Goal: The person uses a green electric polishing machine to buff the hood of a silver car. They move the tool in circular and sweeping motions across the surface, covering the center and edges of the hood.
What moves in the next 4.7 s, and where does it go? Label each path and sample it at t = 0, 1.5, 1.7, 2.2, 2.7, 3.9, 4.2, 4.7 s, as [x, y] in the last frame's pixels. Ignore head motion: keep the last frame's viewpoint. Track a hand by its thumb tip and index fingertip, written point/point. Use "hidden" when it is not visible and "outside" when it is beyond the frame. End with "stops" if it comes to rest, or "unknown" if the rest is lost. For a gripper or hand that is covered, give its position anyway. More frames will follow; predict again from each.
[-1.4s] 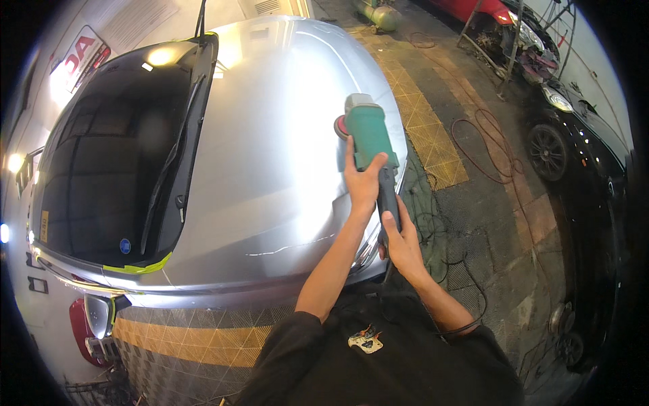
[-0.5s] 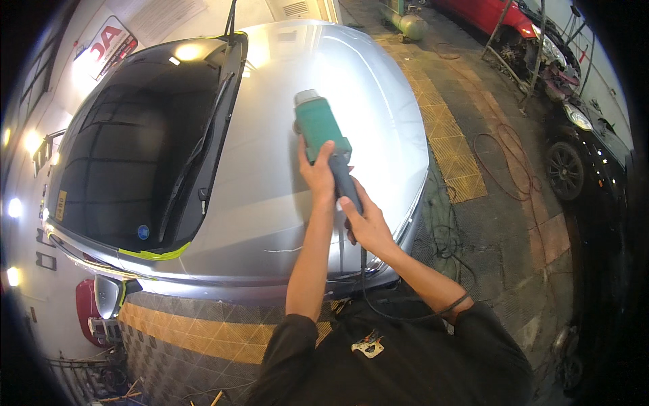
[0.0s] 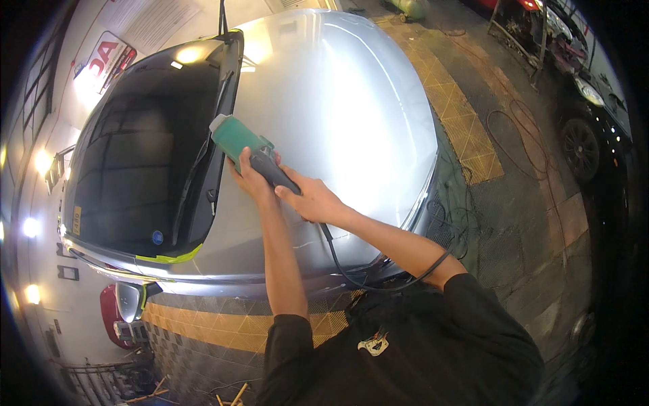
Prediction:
green electric polishing machine: [246, 147] [318, 144] [355, 140] [377, 101] [396, 142] [402, 87] [428, 115] [441, 178]
left hand: [246, 149]/[233, 148] [324, 147]/[298, 141] [364, 148]/[334, 140] [389, 105]/[356, 107] [410, 136]/[389, 138] [423, 85]/[403, 100] [450, 118]/[425, 128] [461, 180]/[433, 186]
right hand: [277, 190]/[283, 167] [347, 206]/[354, 179] [381, 208]/[387, 182] [414, 152]/[412, 140] [450, 202]/[444, 184] [426, 94]/[429, 116] [450, 129]/[449, 145] [463, 194]/[457, 191]

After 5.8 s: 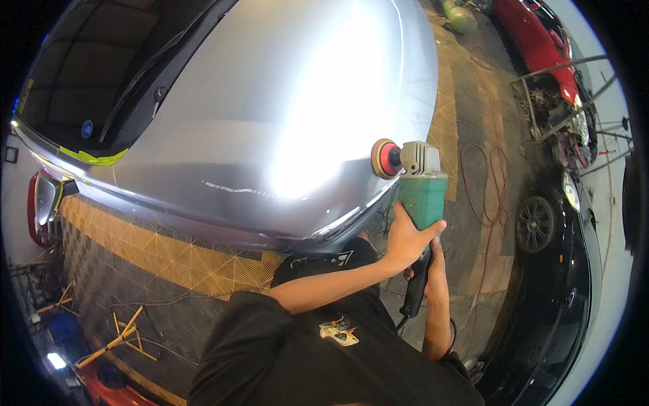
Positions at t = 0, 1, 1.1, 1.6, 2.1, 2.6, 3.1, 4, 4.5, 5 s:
green electric polishing machine: [422, 203] [259, 177] [280, 177] [390, 186] [280, 172] [139, 162] [143, 190] [401, 183] [379, 206] [374, 215]
left hand: [440, 221]/[406, 204] [256, 156]/[270, 148] [277, 160]/[286, 150] [406, 211]/[387, 206] [286, 180]/[313, 187] [135, 157]/[178, 179] [133, 188]/[176, 199] [395, 198]/[393, 207] [379, 220]/[369, 200] [397, 234]/[378, 205]
right hand: [437, 233]/[415, 239] [287, 293]/[304, 233] [309, 293]/[323, 237] [390, 278]/[400, 238] [300, 268]/[316, 221] [148, 232]/[171, 185] [162, 264]/[180, 212] [370, 275]/[392, 228] [368, 295]/[384, 250] [361, 287]/[363, 271]

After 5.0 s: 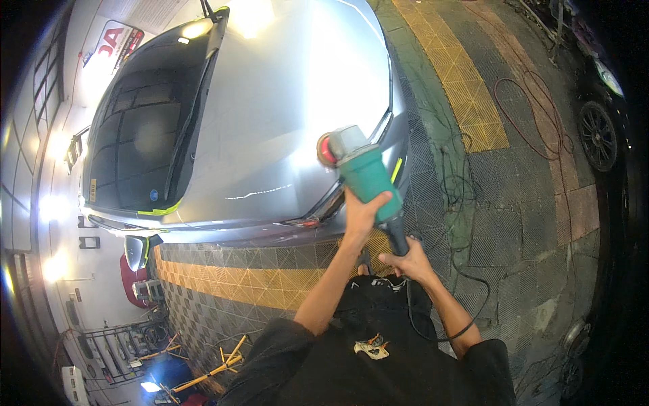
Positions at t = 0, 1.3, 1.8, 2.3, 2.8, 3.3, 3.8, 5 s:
green electric polishing machine: [369, 184] [283, 240] [367, 193] [319, 234] [301, 235] [336, 204] [217, 228] [310, 197]
left hand: [388, 192]/[368, 174] [287, 253]/[285, 233] [378, 210]/[366, 189] [329, 252]/[318, 229] [310, 251]/[301, 231] [341, 224]/[333, 204] [218, 236]/[227, 220] [320, 209]/[314, 193]
right hand: [384, 257]/[390, 241] [312, 300]/[321, 282] [368, 268]/[374, 263] [331, 299]/[338, 290] [323, 300]/[331, 283] [343, 280]/[352, 272] [258, 280]/[266, 263] [339, 272]/[347, 255]

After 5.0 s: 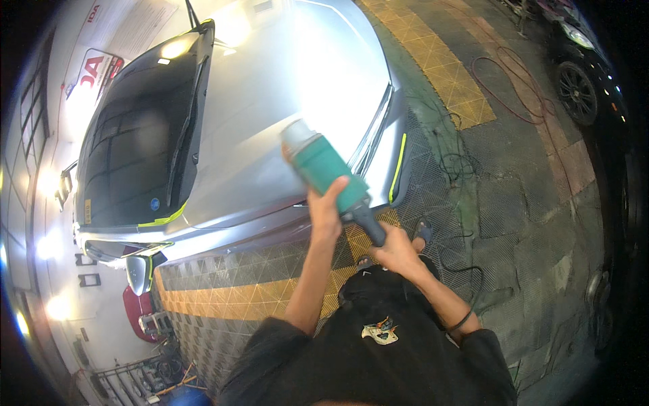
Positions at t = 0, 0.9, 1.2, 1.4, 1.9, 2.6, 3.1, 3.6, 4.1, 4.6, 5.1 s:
green electric polishing machine: [329, 173] [354, 165] [280, 215] [281, 221] [339, 209] [367, 162] [406, 119] [381, 175] [399, 128] [342, 188] [398, 130]
left hand: [343, 179]/[331, 169] [368, 170]/[349, 164] [288, 213]/[288, 204] [286, 221]/[291, 211] [358, 213]/[344, 202] [385, 165]/[366, 157] [423, 123]/[404, 117] [406, 176]/[381, 170] [421, 139]/[397, 137] [374, 191]/[348, 191] [419, 145]/[396, 144]
right hand: [369, 248]/[374, 230] [399, 234]/[399, 212] [357, 250]/[351, 233] [361, 251]/[354, 234] [380, 245]/[377, 202] [399, 204]/[404, 170] [420, 170]/[423, 148] [410, 220]/[414, 188] [421, 182]/[421, 162] [384, 226]/[385, 191] [409, 183]/[414, 165]

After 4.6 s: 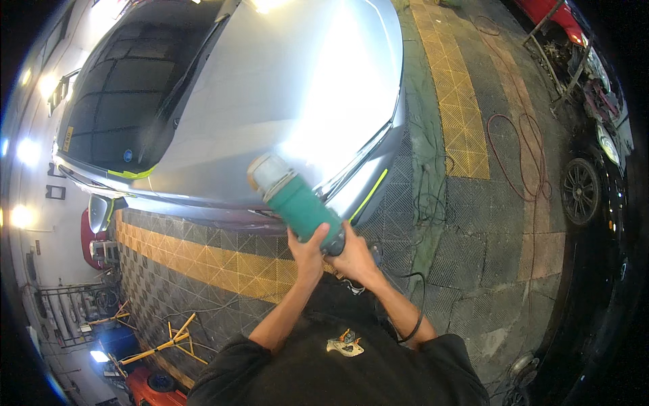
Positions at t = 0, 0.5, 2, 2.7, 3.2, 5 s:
green electric polishing machine: [302, 208] [379, 171] [194, 209] [215, 222] [210, 213] [191, 223]
left hand: [329, 225]/[307, 212] [391, 198]/[372, 183] [183, 244]/[203, 216] [202, 263]/[220, 233] [198, 250]/[227, 225] [182, 253]/[196, 225]
right hand: [328, 257]/[342, 223] [367, 227]/[381, 209] [195, 262]/[206, 243] [215, 279]/[225, 261] [207, 268]/[215, 256] [182, 260]/[210, 249]

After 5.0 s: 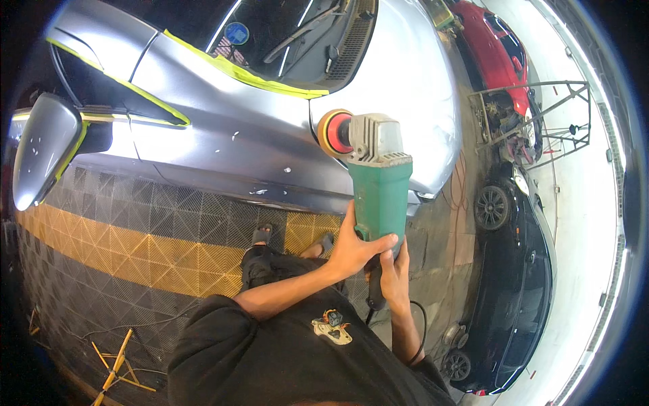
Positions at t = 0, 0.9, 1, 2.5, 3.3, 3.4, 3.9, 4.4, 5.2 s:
green electric polishing machine: [379, 196] [402, 196] [397, 191] [387, 171] [434, 188] [421, 186] [374, 188] [420, 216] [305, 207]
left hand: [394, 236]/[374, 200] [420, 230]/[394, 202] [416, 223]/[389, 195] [397, 192]/[378, 171] [446, 194]/[427, 177] [435, 189]/[417, 170] [386, 188]/[376, 170] [435, 225]/[423, 203] [325, 222]/[321, 185]
right hand: [386, 247]/[387, 230] [410, 243]/[403, 231] [404, 239]/[400, 228] [395, 220]/[399, 208] [435, 220]/[423, 220] [420, 225]/[412, 223] [366, 249]/[385, 225] [393, 261]/[409, 248] [299, 250]/[326, 220]

